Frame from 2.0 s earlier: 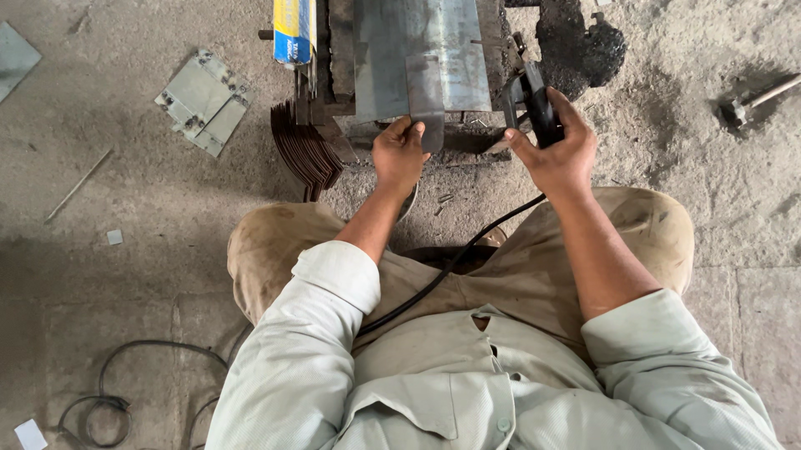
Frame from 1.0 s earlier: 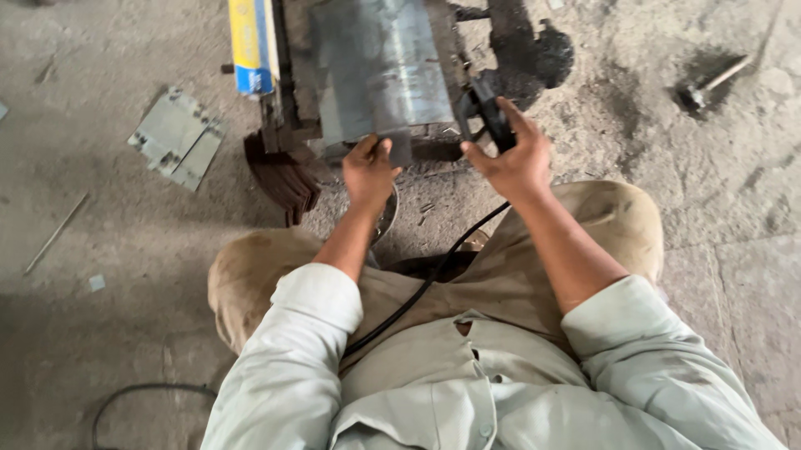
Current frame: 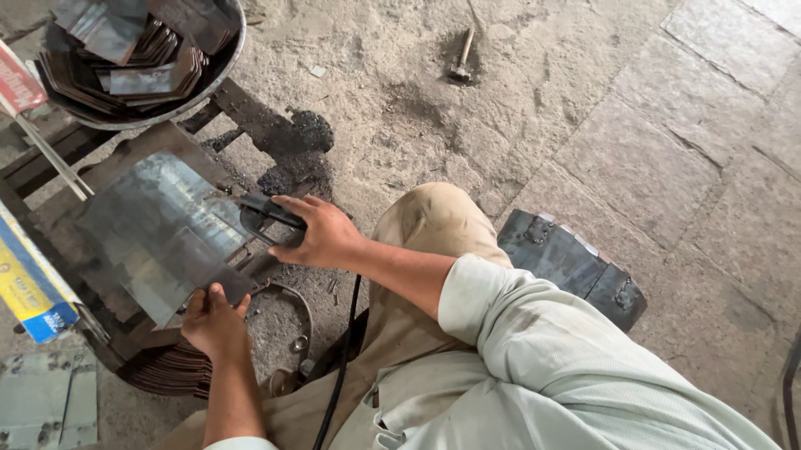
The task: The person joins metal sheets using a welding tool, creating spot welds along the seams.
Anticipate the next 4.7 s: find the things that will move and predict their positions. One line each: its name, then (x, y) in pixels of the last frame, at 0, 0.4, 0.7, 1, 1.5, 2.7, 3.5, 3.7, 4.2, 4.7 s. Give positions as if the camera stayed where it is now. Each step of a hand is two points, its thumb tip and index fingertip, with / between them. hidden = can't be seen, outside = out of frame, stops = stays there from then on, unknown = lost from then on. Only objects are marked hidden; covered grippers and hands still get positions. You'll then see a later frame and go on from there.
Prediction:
black welding electrode holder: (268, 212) (270, 216) (268, 210) (262, 221) (251, 224) (247, 231) (235, 239) (236, 234) (230, 240) (228, 245)
left hand: (214, 288)/(215, 285) (218, 286)/(218, 287) (219, 290)/(224, 287) (214, 287)/(220, 289) (209, 285)/(206, 279) (202, 289)/(198, 284) (205, 288)/(201, 282) (203, 289)/(200, 285) stops
right hand: (276, 257)/(276, 198) (278, 256)/(276, 195) (267, 249)/(272, 191) (260, 259)/(266, 200) (259, 261)/(253, 203) (256, 270)/(248, 209) (243, 275)/(241, 222) (243, 270)/(249, 218) (237, 273)/(239, 224) (238, 276)/(232, 230)

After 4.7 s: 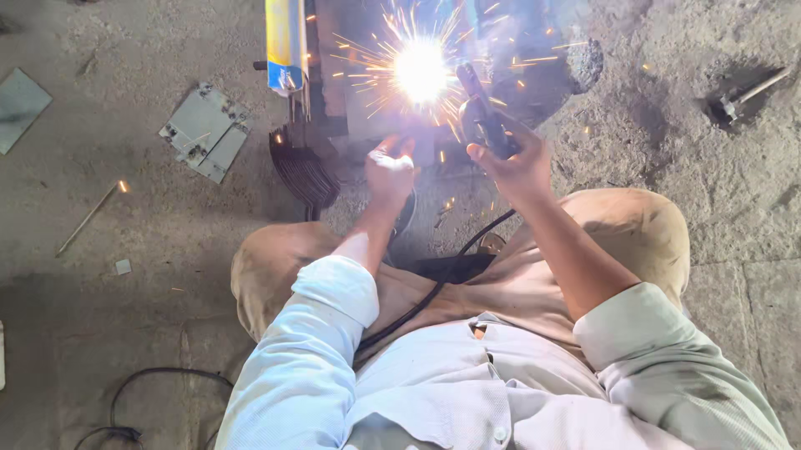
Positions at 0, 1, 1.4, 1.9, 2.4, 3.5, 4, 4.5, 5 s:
black welding electrode holder: (483, 120) (484, 124) (490, 123) (498, 111) (593, 93) (428, 180) (424, 165) (421, 159) (425, 165)
left hand: (411, 139)/(406, 137) (410, 140)/(395, 138) (414, 138)/(413, 133) (413, 135)/(417, 134) (417, 139)/(356, 126) (444, 150)/(432, 161) (449, 150)/(446, 153) (434, 157)/(436, 160) (446, 161)/(450, 158)
right hand: (470, 149)/(492, 112) (468, 150)/(491, 110) (469, 154)/(495, 115) (484, 137)/(512, 104) (587, 108)/(594, 75) (445, 216)/(434, 166) (432, 194)/(424, 147) stops

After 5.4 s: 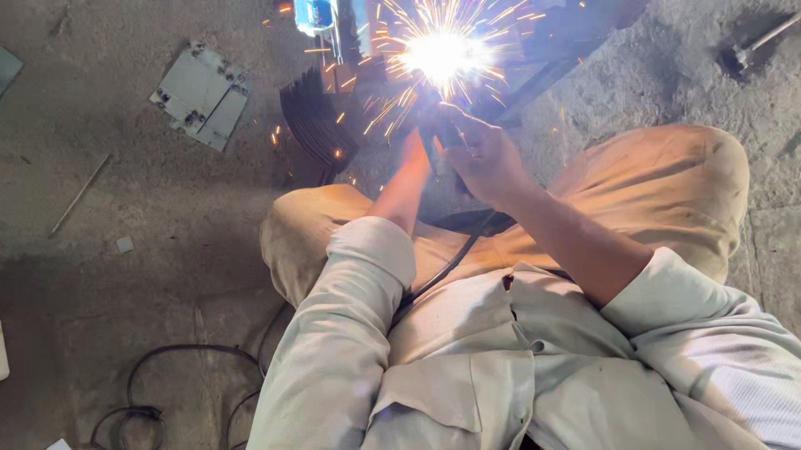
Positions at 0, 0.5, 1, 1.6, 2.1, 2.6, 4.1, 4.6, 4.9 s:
black welding electrode holder: (437, 125) (433, 125) (436, 123) (451, 103) (541, 91) (506, 115) (494, 115) stops
left hand: (442, 124)/(440, 117) (444, 118)/(444, 118) (434, 116)/(435, 123) (435, 116)/(427, 135) (445, 132)/(419, 146) (437, 133)/(417, 142) (437, 189)/(416, 189) stops
right hand: (447, 149)/(436, 107) (446, 156)/(430, 111) (444, 149)/(435, 103) (475, 130)/(478, 83) (538, 118)/(559, 82) (504, 142)/(517, 115) (493, 145)/(506, 117) stops

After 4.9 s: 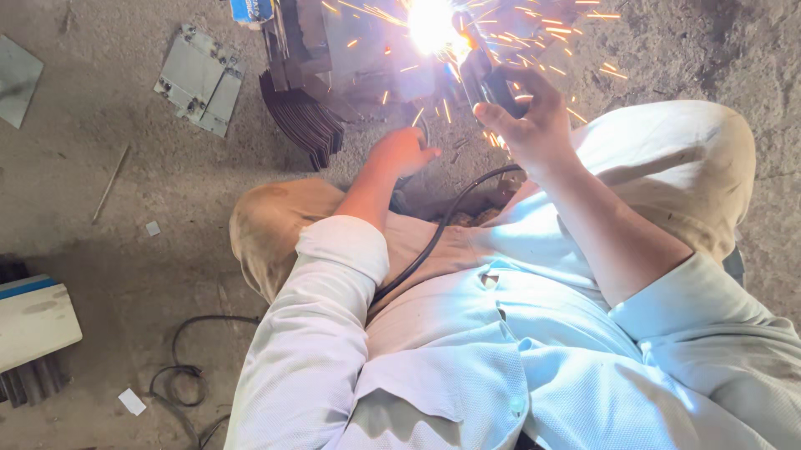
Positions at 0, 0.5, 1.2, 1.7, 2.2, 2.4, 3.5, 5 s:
black welding electrode holder: (484, 77) (488, 74) (494, 72) (500, 70) (486, 59) (516, 33) (390, 45) (392, 43)
left hand: (439, 154)/(419, 151) (430, 152)/(406, 141) (319, 224)/(308, 191) (286, 289)/(283, 259) (284, 285)/(287, 263) (315, 261)/(319, 248) (411, 116)/(414, 105) (409, 112)/(403, 92)
right hand: (479, 108)/(494, 74) (481, 109)/(501, 68) (481, 98)/(501, 64) (486, 94)/(506, 53) (482, 99)/(504, 44) (524, 61)/(516, 46) (415, 102)/(394, 59) (408, 89)/(394, 46)

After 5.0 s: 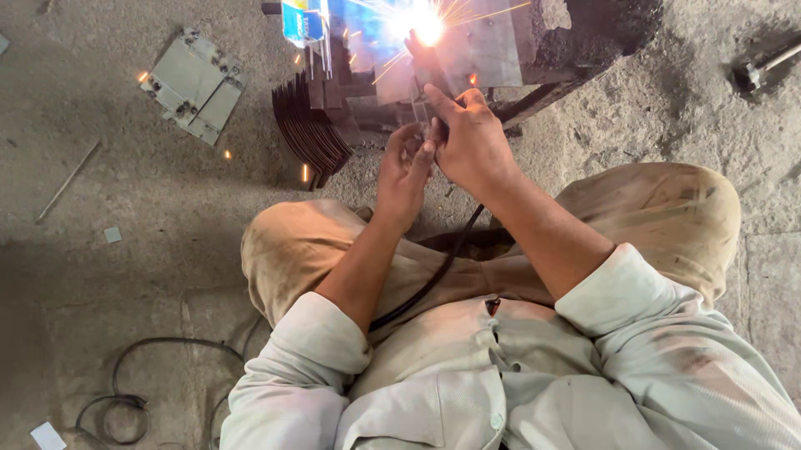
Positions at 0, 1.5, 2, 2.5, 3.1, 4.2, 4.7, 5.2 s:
black welding electrode holder: (428, 82) (428, 95) (436, 105) (439, 107) (436, 106) (507, 80) (490, 86) (486, 87)
left hand: (429, 146)/(422, 127) (424, 136)/(422, 139) (429, 136)/(427, 135) (428, 138)/(427, 139) (424, 136)/(425, 136) (432, 142)/(434, 139) (433, 145)/(434, 144) (398, 118)/(399, 121)
right hand: (435, 125)/(429, 86) (436, 147)/(431, 104) (440, 143)/(432, 98) (444, 139)/(435, 99) (445, 137)/(438, 101) (500, 112)/(521, 81) (480, 118)/(512, 79) (478, 121)/(501, 83)

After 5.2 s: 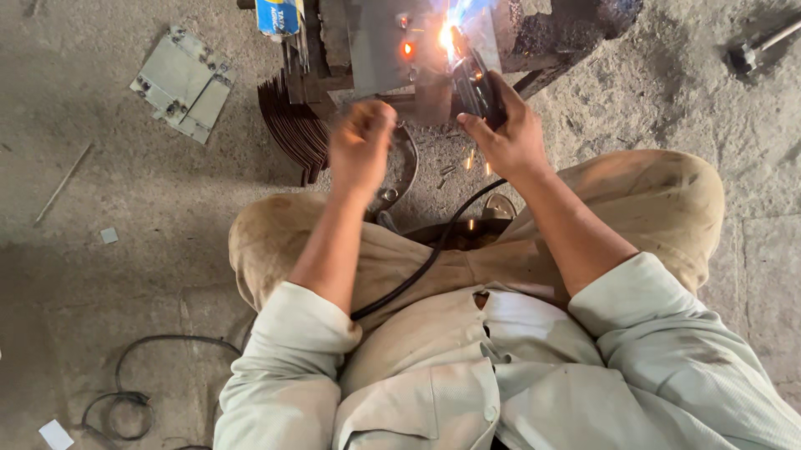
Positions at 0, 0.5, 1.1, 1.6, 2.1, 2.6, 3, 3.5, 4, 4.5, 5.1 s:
black welding electrode holder: (474, 82) (604, 54) (648, 35) (602, 55) (531, 93) (532, 91) (532, 95) (533, 93) (531, 92) (533, 92) (522, 104)
long thin welding rod: hidden (293, 51) (302, 87) (199, 263) (236, 99) (279, 114) (285, 136) (279, 134) (280, 82) hidden hidden
left hand: (387, 115)/(388, 118) (310, 72)/(294, 75) (313, 127)/(302, 133) (125, 247)/(124, 232) (252, 98)/(255, 103) (281, 139)/(283, 129) (291, 160)/(291, 168) (291, 153)/(290, 155) (281, 88)/(287, 75) outside outside
right hand: (467, 117)/(490, 78) (566, 111)/(602, 48) (603, 71)/(638, 41) (561, 88)/(582, 47) (504, 112)/(524, 86) (506, 112)/(530, 80) (505, 117)/(529, 82) (505, 116)/(531, 77) (504, 114)/(531, 73) (507, 114)/(533, 75) (498, 125)/(524, 88)

